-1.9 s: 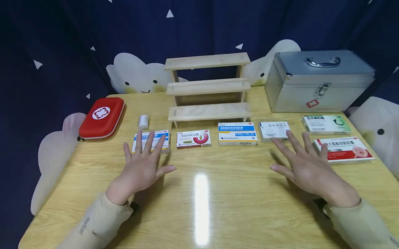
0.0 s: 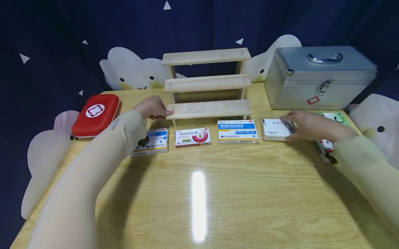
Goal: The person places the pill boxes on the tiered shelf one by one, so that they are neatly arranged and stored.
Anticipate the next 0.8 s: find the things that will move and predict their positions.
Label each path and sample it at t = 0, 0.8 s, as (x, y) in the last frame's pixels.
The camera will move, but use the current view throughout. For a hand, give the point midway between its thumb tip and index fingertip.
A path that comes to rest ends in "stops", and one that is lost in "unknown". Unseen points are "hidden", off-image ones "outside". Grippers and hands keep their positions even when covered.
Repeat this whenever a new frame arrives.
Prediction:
small white pill box: (278, 129) (268, 87)
right hand: (284, 129) (275, 89)

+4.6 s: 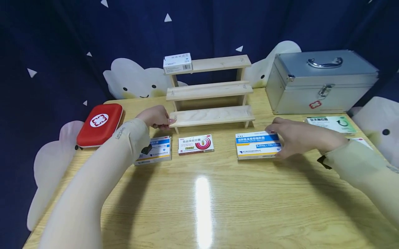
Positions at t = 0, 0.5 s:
blue, white and orange pill box: (259, 145) (263, 88)
right hand: (271, 145) (277, 87)

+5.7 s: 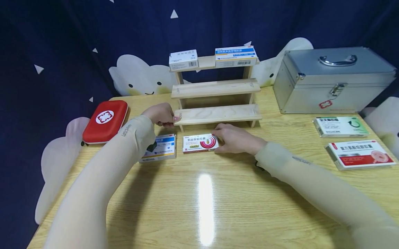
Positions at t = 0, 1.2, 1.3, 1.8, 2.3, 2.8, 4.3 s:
white pill box with magenta rings: (201, 142) (212, 114) (210, 108) (194, 91) (186, 89) stops
right hand: (214, 142) (228, 114) (226, 108) (210, 90) (200, 86) (199, 89) (168, 149)

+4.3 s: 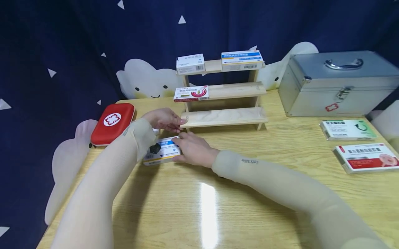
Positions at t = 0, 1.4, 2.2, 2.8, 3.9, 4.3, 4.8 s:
blue, white and orange pill box: (162, 151) (184, 161) (244, 127) (254, 89) (247, 88) stops
right hand: (175, 151) (199, 163) (259, 126) (267, 89) (260, 86) (267, 84) (326, 95)

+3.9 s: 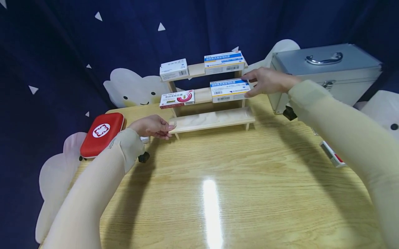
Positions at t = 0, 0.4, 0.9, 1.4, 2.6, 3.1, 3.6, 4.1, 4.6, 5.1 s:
red and white pill box: (350, 151) (350, 151) (350, 151) (350, 151) (347, 148) (339, 147) (285, 130) (216, 126) (192, 124) (189, 121)
right hand: (244, 86) (250, 84) (306, 92) (354, 140) (365, 149) (356, 153) (301, 135) (230, 128) (204, 122) (201, 119)

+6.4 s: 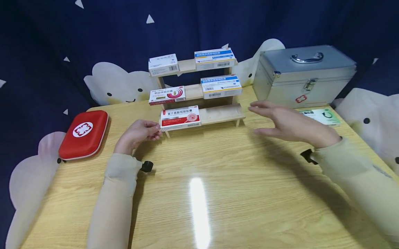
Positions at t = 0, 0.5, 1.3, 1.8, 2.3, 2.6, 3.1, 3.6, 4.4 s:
green and white pill box: (317, 118) (317, 118) (316, 119) (317, 120) (317, 126) (310, 126) (275, 118) (245, 113) (228, 112)
right hand: (253, 120) (320, 115) (324, 117) (327, 121) (326, 129) (320, 128) (286, 120) (256, 113) (239, 109)

